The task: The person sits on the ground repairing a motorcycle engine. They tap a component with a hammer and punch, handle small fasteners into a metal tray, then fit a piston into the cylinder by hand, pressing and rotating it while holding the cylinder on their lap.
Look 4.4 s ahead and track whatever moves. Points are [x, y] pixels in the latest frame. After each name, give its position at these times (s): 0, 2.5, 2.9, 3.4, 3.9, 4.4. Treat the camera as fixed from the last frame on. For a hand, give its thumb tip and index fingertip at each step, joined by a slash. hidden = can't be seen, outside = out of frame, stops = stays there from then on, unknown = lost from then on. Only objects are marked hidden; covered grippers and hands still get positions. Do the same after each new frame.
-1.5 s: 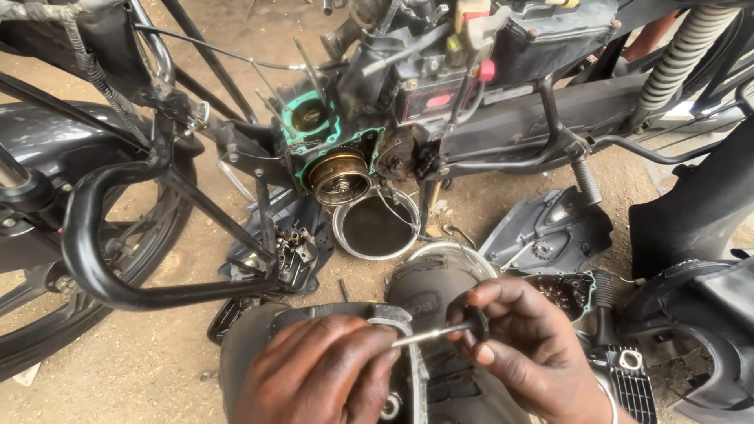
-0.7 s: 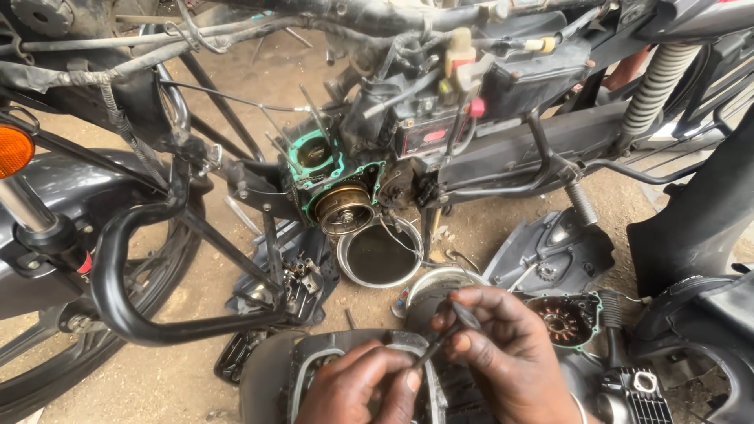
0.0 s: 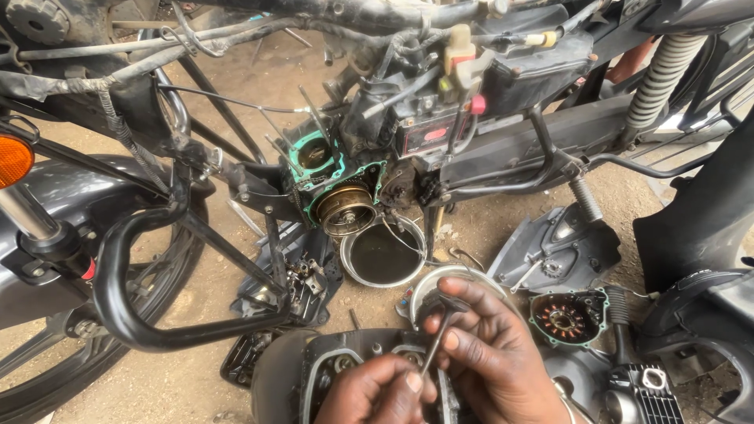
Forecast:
grey finned cylinder head: [365, 379] [373, 392] [380, 354] [393, 361] [394, 369] [399, 364]
engine valve with dark head: [443, 326] [529, 352] [533, 362] [437, 376] [428, 381] [451, 381]
left hand: [415, 380]/[425, 396] outside [271, 349]/[323, 330] [282, 359]/[342, 327] [287, 367]/[346, 335] [293, 382]/[347, 342]
right hand: [449, 335]/[445, 288] [548, 357]/[533, 319] [548, 375]/[543, 342] [440, 403]/[462, 376] [429, 389]/[442, 365] [449, 410]/[472, 355]

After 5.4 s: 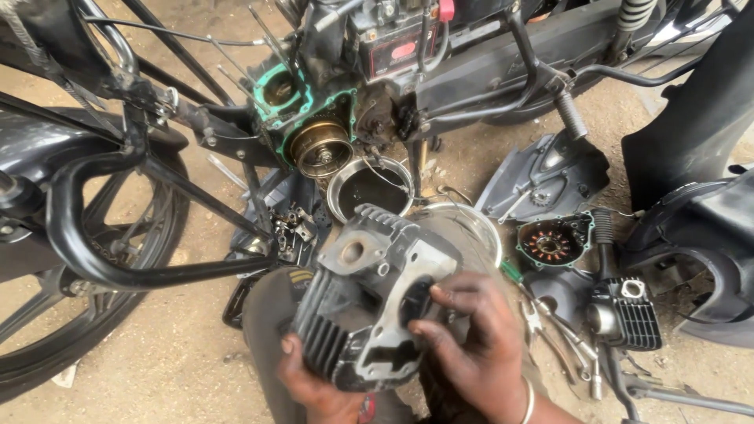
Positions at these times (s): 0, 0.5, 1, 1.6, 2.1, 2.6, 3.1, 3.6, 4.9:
engine valve with dark head: [424, 302] [416, 294] [417, 293] [415, 293] [413, 291] [406, 294] [403, 310] stops
left hand: [286, 332]/[324, 293] [288, 331]/[328, 291] [286, 331]/[332, 292] [287, 331]/[326, 291] [287, 331]/[315, 290] [310, 304]/[305, 257] [341, 311]/[319, 273] [375, 313]/[329, 273] [366, 314]/[332, 275]
right hand: [414, 324]/[436, 291] [406, 314]/[425, 282] [408, 314]/[425, 281] [409, 320]/[421, 280] [420, 319]/[424, 290] [421, 307]/[432, 273] [414, 324]/[430, 269] [410, 325]/[400, 258] [403, 336]/[409, 299]

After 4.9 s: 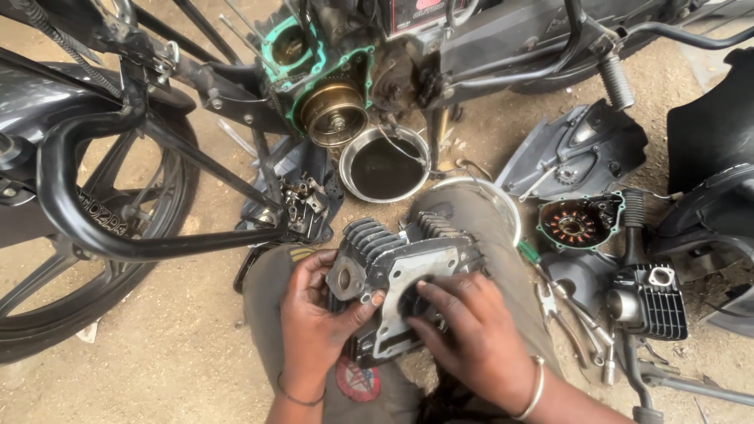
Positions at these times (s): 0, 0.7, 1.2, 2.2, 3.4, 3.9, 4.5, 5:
engine valve with dark head: [416, 302] [493, 313] [446, 298] [435, 286] [399, 276] [401, 282] [404, 283] [407, 284]
left hand: [377, 298]/[342, 256] [374, 282]/[344, 248] [360, 257]/[345, 236] [362, 262]/[339, 235] [357, 266]/[332, 236] [360, 275]/[334, 238] stops
right hand: [416, 323]/[423, 285] [516, 342]/[528, 306] [434, 317]/[451, 281] [432, 308]/[448, 271] [434, 310]/[408, 204] [434, 320]/[411, 216] [404, 286]/[400, 202] [410, 289]/[403, 204]

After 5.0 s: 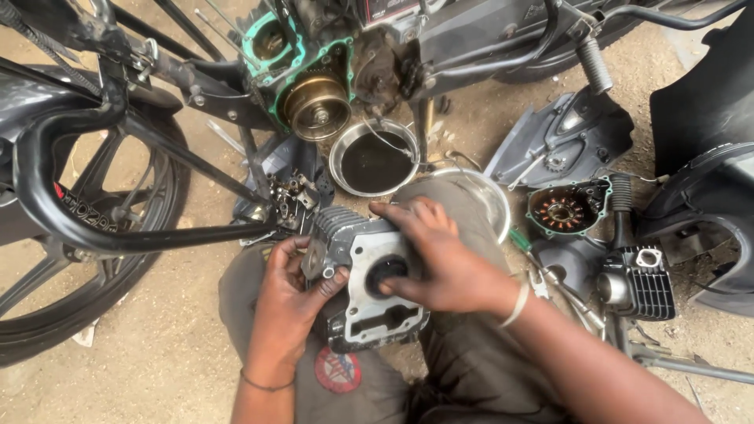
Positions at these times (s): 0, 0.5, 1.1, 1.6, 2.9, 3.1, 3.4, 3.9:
right hand: [389, 283]/[379, 199] [389, 296]/[376, 211] [383, 284]/[385, 218] [391, 311]/[398, 263] [390, 301]/[394, 266] stops

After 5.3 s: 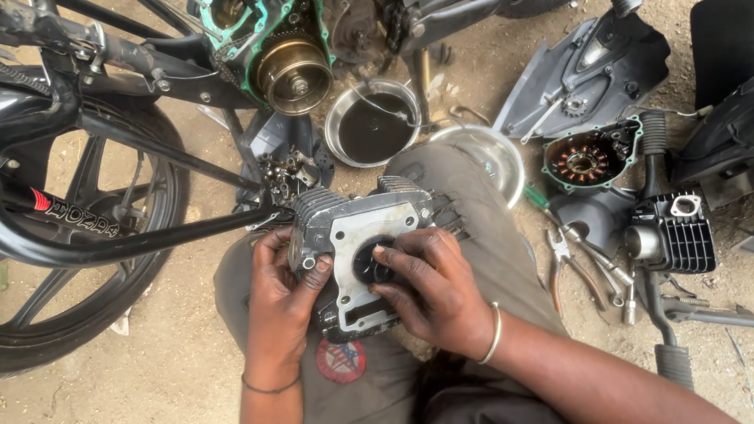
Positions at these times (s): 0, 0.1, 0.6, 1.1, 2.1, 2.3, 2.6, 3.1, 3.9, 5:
right hand: [378, 290]/[381, 251] [378, 289]/[381, 249] [380, 290]/[384, 249] [380, 292]/[383, 255] [377, 334]/[401, 283] [376, 327]/[391, 278] [399, 319]/[430, 271] [392, 322]/[410, 265] [377, 335]/[395, 278] [414, 351]/[433, 282]

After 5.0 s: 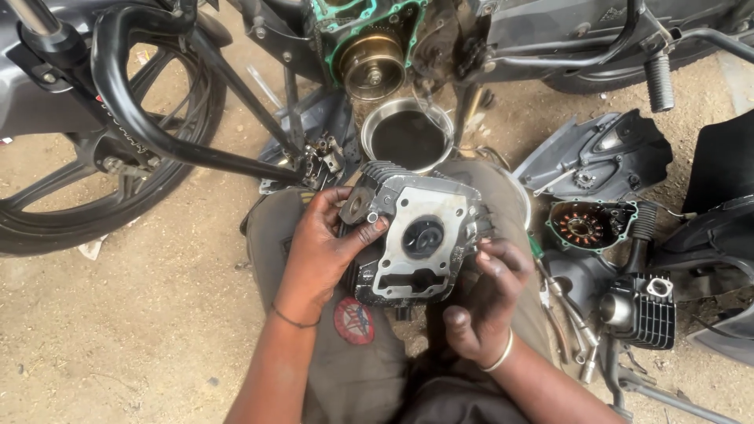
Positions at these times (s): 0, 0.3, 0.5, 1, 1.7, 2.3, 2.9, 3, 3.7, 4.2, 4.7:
engine valve with dark head: [421, 239] [419, 239] [419, 237] [418, 241] [417, 241] [418, 243] [413, 244] [412, 242] [414, 242] [463, 259] [519, 279]
right hand: [454, 311]/[488, 256] [439, 304]/[477, 253] [401, 293]/[429, 241] [442, 301]/[482, 254] [438, 296]/[470, 245] [440, 290]/[471, 248] [407, 269]/[433, 223] [406, 267]/[422, 221] [414, 262]/[418, 226] [495, 259]/[497, 229] [514, 293]/[534, 261]

